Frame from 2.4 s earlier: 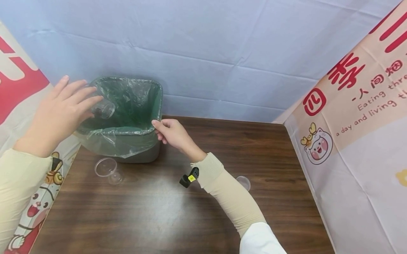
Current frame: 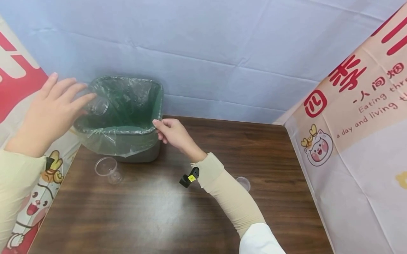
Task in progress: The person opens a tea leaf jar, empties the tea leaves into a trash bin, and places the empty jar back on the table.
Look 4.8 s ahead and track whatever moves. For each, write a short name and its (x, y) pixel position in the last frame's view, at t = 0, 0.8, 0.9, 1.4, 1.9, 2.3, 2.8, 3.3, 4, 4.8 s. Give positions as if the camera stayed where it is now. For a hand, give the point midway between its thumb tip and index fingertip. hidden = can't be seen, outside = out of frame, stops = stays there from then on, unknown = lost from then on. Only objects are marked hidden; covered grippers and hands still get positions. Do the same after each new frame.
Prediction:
clear plastic tea jar: (93, 102) (94, 104) (93, 105) (94, 106) (94, 104) (89, 101) (81, 103) (74, 119) (103, 151) (148, 181)
left hand: (92, 102) (94, 103) (94, 103) (96, 105) (97, 103) (98, 98) (89, 102) (82, 115) (109, 151) (151, 181)
right hand: (161, 128) (161, 128) (161, 128) (161, 128) (160, 128) (160, 128) (162, 128) (168, 128) (188, 132) (205, 139)

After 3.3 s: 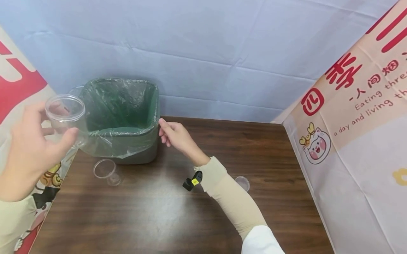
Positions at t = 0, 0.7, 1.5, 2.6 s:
clear plastic tea jar: (68, 121) (99, 154) (145, 183) (148, 174)
left hand: (76, 117) (105, 153) (149, 183) (152, 173)
right hand: (165, 129) (185, 133) (202, 139) (215, 146)

